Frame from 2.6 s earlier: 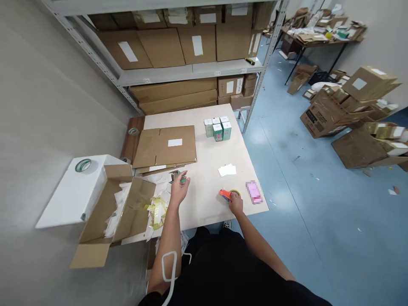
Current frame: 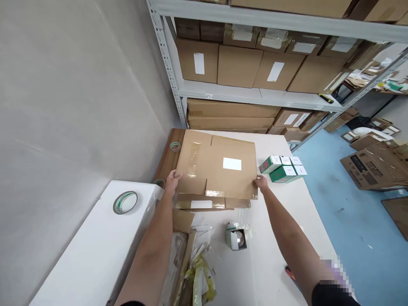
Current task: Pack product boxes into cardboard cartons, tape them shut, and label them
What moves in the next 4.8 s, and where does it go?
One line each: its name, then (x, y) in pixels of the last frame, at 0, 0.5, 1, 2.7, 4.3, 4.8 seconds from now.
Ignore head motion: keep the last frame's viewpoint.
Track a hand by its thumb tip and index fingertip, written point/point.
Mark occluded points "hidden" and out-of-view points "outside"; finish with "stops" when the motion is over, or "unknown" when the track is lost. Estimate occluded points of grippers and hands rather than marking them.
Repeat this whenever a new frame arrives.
brown cardboard carton with white label: (217, 166) (236, 148) (275, 160) (278, 290) outside outside
orange and blue tape dispenser: (290, 273) (290, 273) (290, 273) (301, 273) outside outside
left hand: (183, 172)/(180, 170) (195, 164)/(190, 157) (217, 177)/(207, 164) outside outside outside
right hand: (255, 176)/(256, 174) (283, 166)/(287, 161) (338, 193)/(343, 185) outside/(305, 291) (357, 298)/(348, 256) outside/(342, 292)

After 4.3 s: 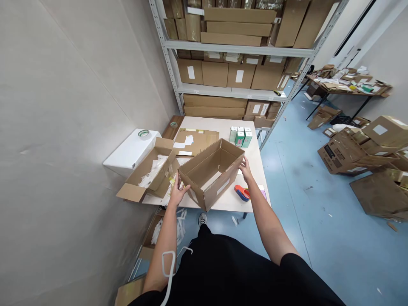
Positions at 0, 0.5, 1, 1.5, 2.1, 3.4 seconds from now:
brown cardboard carton with white label: (212, 173) (205, 176) (203, 178) (204, 180) (204, 181) (205, 184)
left hand: (190, 185)/(178, 172) (179, 178)/(175, 172) unknown
right hand: (238, 167)/(242, 155) (230, 176)/(233, 166) (229, 181)/(233, 170) (228, 190)/(232, 183) (230, 187)/(231, 181) (227, 183)/(237, 174)

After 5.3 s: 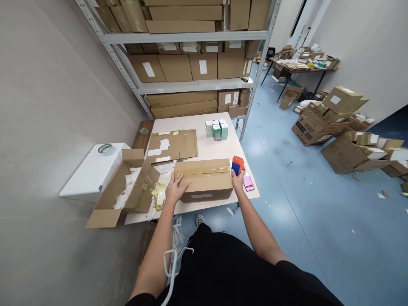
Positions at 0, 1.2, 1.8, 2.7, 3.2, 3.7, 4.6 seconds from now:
orange and blue tape dispenser: (237, 166) (213, 167) (213, 170) (196, 166) (198, 166) (186, 166) (185, 166)
left hand: (190, 181)/(183, 174) (198, 173)/(193, 167) (211, 156)/(209, 159) (184, 161)/(183, 164) (185, 162)/(185, 164) (170, 167)/(171, 168) unknown
right hand: (233, 169)/(236, 169) (214, 173)/(213, 168) (213, 177)/(212, 169) (198, 169)/(204, 169) (200, 165)/(208, 168) (189, 166)/(200, 167) (187, 166)/(197, 167)

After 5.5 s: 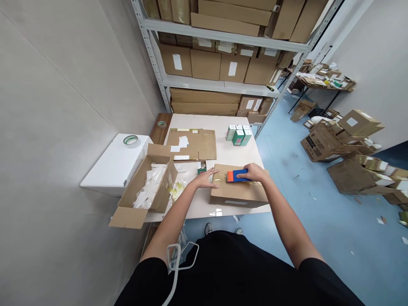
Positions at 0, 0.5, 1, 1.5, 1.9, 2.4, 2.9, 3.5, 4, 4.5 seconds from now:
brown cardboard carton with white label: (238, 186) (241, 183) (240, 182) (238, 182) (239, 181) (229, 180) (231, 181) (232, 181) (242, 171) (239, 173)
orange and blue tape dispenser: (238, 176) (289, 184) (299, 186) (274, 186) (266, 191) (258, 194) (254, 200) stops
left hand: (216, 187)/(217, 172) (217, 187)/(218, 171) (218, 185)/(218, 169) (221, 176)/(216, 169) (223, 173)/(216, 165) (213, 173)/(207, 166) (214, 173)/(207, 166) (215, 173)/(207, 165) (215, 166)/(212, 160) (219, 178)/(216, 172)
right hand: (237, 177)/(246, 176) (286, 182)/(297, 184) (296, 186)/(306, 188) (275, 187)/(281, 188) (269, 192)/(272, 192) (261, 199)/(261, 197) (265, 180)/(259, 181) (258, 174)/(255, 177) (274, 174)/(272, 167) (263, 183)/(262, 183)

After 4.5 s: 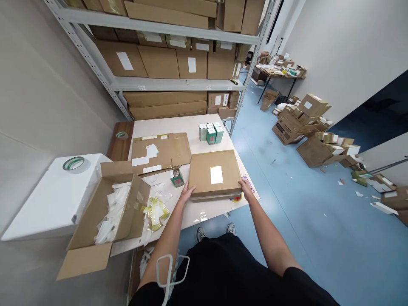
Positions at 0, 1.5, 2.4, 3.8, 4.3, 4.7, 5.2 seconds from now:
left hand: (195, 185)/(191, 178) (179, 177)/(180, 173) (208, 208)/(196, 196) (206, 206)/(196, 196) (140, 211)/(134, 203) (107, 239)/(104, 230) (96, 250)/(99, 239)
right hand: (240, 179)/(239, 179) (252, 170)/(247, 167) (243, 161)/(241, 162) (242, 162)/(244, 155) (166, 186)/(167, 176) (117, 213)/(114, 202) (131, 218)/(124, 213)

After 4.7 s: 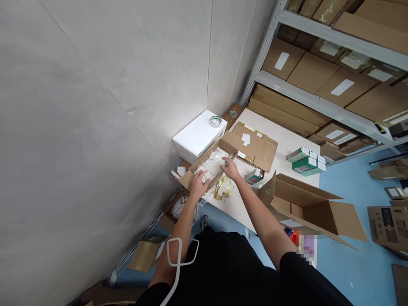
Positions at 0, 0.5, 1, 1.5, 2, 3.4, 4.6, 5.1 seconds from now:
green and white product box: (254, 177) (254, 177) (254, 177) (254, 177) (254, 177) (251, 172) (246, 167) (275, 159)
white packing paper piece: hidden (213, 163) (216, 161) (219, 159) (279, 180) (284, 210) stops
white packing paper wad: hidden (201, 183) (200, 177) (201, 178) (239, 176) (271, 197) stops
left hand: (208, 179)/(208, 171) (202, 180)/(205, 174) (202, 174)/(204, 170) (201, 178)/(203, 174) (247, 178)/(250, 174) (248, 178)/(252, 172) (248, 166)/(241, 155) (275, 153)/(266, 141)
right hand: (219, 166)/(220, 158) (214, 174)/(211, 167) (216, 163)/(212, 161) (222, 161)/(216, 160) (291, 188)/(287, 181) (258, 169)/(258, 166) (247, 175)/(253, 167) (296, 167)/(297, 165)

